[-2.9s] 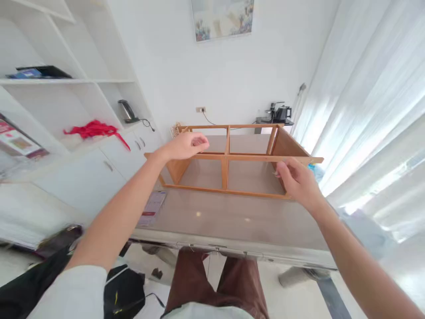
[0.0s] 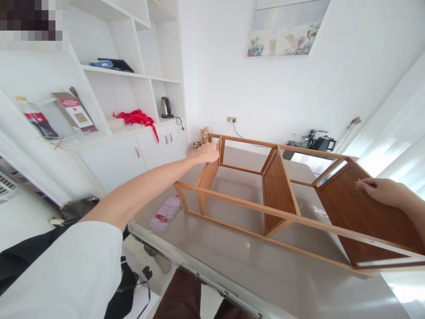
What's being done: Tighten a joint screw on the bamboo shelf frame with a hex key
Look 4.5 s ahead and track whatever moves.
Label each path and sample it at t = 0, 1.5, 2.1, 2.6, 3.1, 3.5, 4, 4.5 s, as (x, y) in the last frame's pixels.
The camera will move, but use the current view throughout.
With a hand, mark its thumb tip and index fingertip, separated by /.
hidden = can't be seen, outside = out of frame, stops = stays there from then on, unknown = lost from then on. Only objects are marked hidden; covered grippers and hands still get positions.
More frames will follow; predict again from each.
bamboo shelf frame: (279, 193) (268, 198) (273, 192) (264, 184) stops
L-shaped metal hex key: hidden hidden hidden (231, 182) (225, 177) stops
left hand: (220, 155)/(217, 151) (184, 178)/(184, 176) (194, 180)/(195, 182) (194, 177)/(197, 180) (202, 181)/(205, 180) (202, 188)/(204, 188) (200, 195)/(202, 204) (199, 198)/(207, 203)
right hand: (355, 184)/(358, 183) (255, 204)/(253, 206) (268, 194)/(265, 197) (232, 185)/(224, 180) (224, 185)/(216, 180) (224, 185)/(215, 179) (223, 187)/(221, 189) (225, 186)/(218, 187)

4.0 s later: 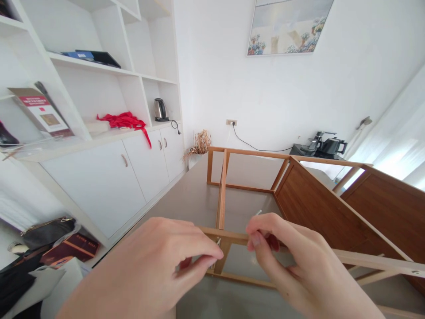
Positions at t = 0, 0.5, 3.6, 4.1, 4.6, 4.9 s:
bamboo shelf frame: (312, 213) (312, 213) (290, 202) (294, 208) (304, 215) (305, 214)
L-shaped metal hex key: (259, 214) (260, 213) hidden hidden (245, 245) (225, 260)
left hand: (209, 252)/(213, 270) (206, 254)/(221, 266) (223, 217)/(229, 230) (203, 230)/(217, 225) (211, 237)/(227, 225) (210, 237)/(225, 225)

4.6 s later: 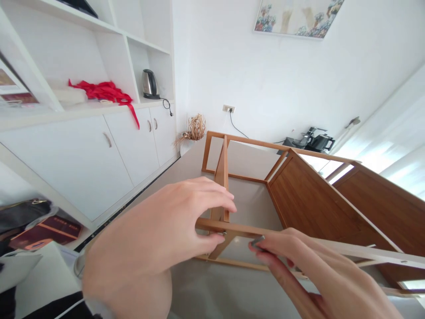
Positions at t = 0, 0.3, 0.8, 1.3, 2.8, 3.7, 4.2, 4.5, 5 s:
bamboo shelf frame: (312, 208) (319, 213) (328, 214) (321, 214) (329, 225) (312, 215) (315, 217) (314, 217) (309, 213)
L-shaped metal hex key: (258, 241) (236, 258) (228, 256) (232, 253) (229, 251) (229, 250) stops
left hand: (218, 231)/(236, 218) (216, 231)/(233, 218) (217, 235)/(234, 228) (220, 235)/(233, 228) (220, 240)/(237, 210) (214, 231)/(234, 209) stops
right hand: (271, 257)/(257, 249) (262, 264)/(250, 272) (256, 260)/(259, 285) (257, 261)/(252, 278) (251, 262)/(242, 266) (253, 258)/(237, 252) (252, 258)/(235, 251) (252, 260)/(236, 256) (263, 266)/(254, 287)

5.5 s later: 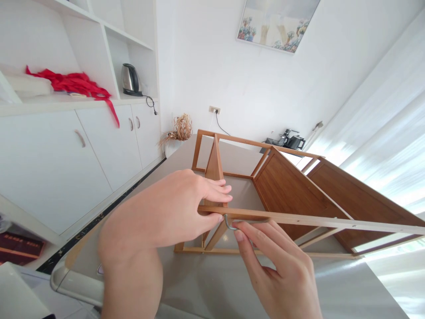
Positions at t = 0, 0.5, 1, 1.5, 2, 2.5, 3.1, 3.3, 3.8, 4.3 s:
bamboo shelf frame: (289, 193) (285, 191) stops
left hand: (215, 214)/(233, 196) (218, 214)/(235, 201) (217, 212)/(235, 201) (218, 213)/(231, 208) (216, 212)/(234, 200) (215, 211)/(231, 204) (215, 213)/(233, 200) (215, 213)/(234, 198) (216, 212)/(232, 205) (217, 211)/(232, 205)
right hand: (242, 235)/(234, 231) (228, 239)/(220, 234) (241, 235)/(230, 227) (259, 238)/(243, 227) (238, 236)/(229, 237) (212, 233)/(198, 243) (228, 240)/(216, 239) (234, 235)/(222, 232) (248, 238)/(236, 231) (214, 235)/(197, 242)

